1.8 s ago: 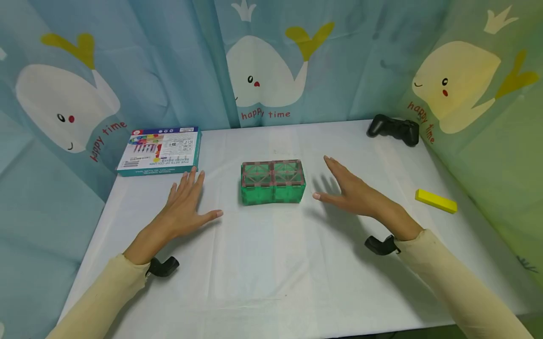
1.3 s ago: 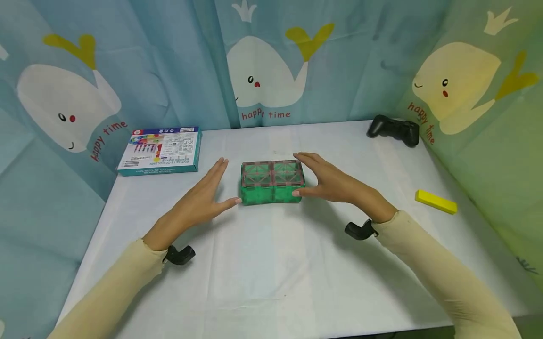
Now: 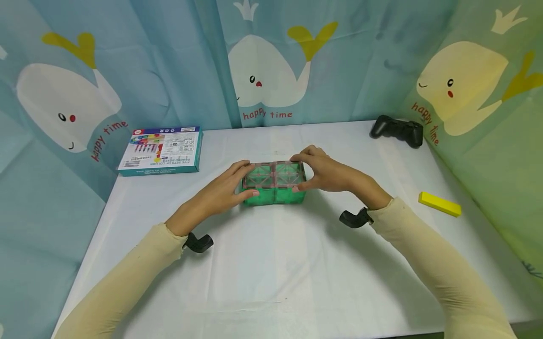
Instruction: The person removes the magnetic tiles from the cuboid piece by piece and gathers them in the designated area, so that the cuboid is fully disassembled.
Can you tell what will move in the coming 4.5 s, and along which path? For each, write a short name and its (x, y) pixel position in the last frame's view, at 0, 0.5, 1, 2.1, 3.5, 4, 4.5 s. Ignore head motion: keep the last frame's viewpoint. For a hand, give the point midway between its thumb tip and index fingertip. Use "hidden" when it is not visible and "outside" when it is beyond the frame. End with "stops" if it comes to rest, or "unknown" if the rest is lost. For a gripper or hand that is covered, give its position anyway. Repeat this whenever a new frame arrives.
pink square magnetic tile: (289, 173) (299, 165) (354, 163) (371, 163) (379, 167) stops
green square magnetic tile: hidden (303, 183) (303, 183) (303, 183) (304, 182) (315, 181) (344, 163)
right hand: (302, 175) (314, 168) (368, 164) (374, 163) (312, 171) (326, 170) (360, 154)

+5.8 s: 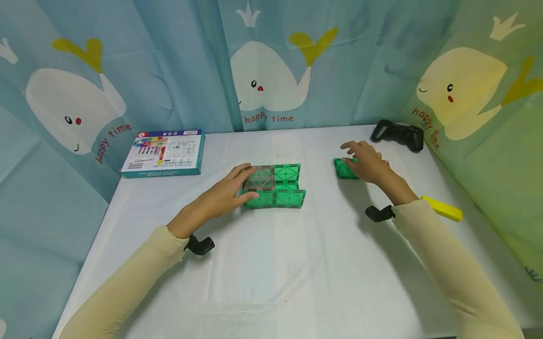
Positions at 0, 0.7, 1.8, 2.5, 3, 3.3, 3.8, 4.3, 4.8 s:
green square magnetic tile: (289, 199) (289, 199) (303, 182) (319, 158) (316, 166) stops
right hand: (352, 154) (308, 198) (322, 177) (335, 147) (331, 156) (327, 159) (320, 155) (300, 170) (302, 172)

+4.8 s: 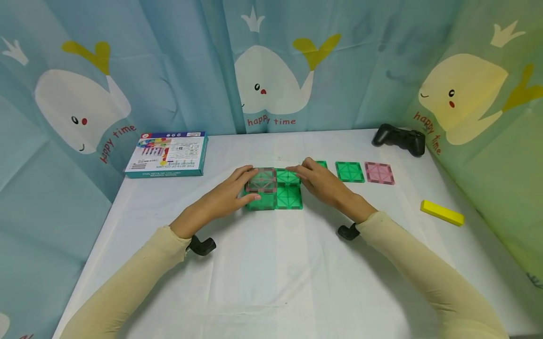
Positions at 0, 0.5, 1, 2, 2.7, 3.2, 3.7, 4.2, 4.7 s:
green square magnetic tile: (288, 176) (294, 171) (320, 171) (322, 200) hidden hidden (321, 201) stops
green square magnetic tile: (289, 197) (289, 197) (289, 197) (289, 197) (289, 197) (290, 195) (320, 193) (357, 197) (358, 199)
right hand: (303, 174) (309, 171) (339, 165) (337, 190) (301, 197) (302, 195) (334, 192) (370, 198) (368, 202)

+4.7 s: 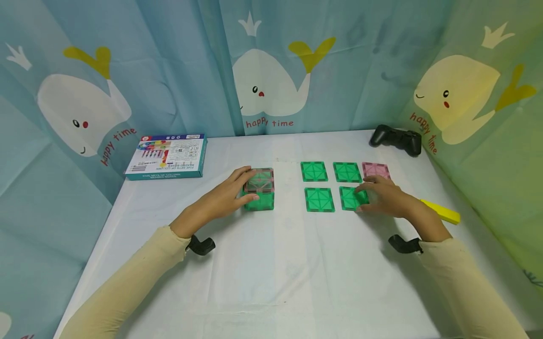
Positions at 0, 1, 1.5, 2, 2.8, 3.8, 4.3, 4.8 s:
pink square magnetic tile: (260, 180) (260, 180) (259, 180) (259, 177) (356, 175) (384, 201) stops
right hand: (365, 201) (278, 170) (276, 170) (277, 169) (374, 166) (400, 194) (387, 186) (300, 193)

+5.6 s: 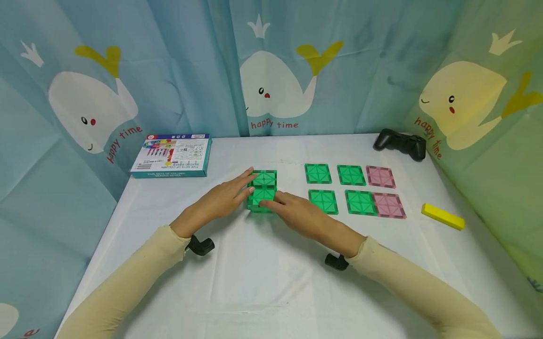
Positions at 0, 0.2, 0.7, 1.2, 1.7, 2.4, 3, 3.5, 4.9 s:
green square magnetic tile: (264, 204) (272, 209) (321, 225) (330, 234) stops
green square magnetic tile: (264, 178) (264, 178) (264, 178) (264, 178) (264, 178) (266, 181) (284, 170) (335, 188) (372, 239)
right hand: (280, 208) (288, 208) (336, 214) (339, 223) (295, 188) (280, 178) (299, 167) (353, 182) (332, 209)

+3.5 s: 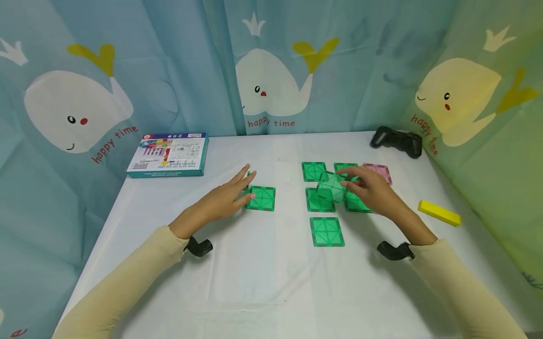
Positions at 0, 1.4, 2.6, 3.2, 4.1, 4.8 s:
green square magnetic tile: (332, 186) (370, 236) stops
green square magnetic tile: (261, 198) (261, 198) (277, 198) (348, 207) (407, 238) (407, 238)
right hand: (350, 180) (329, 207) (292, 196) (363, 209) (421, 241) (321, 202)

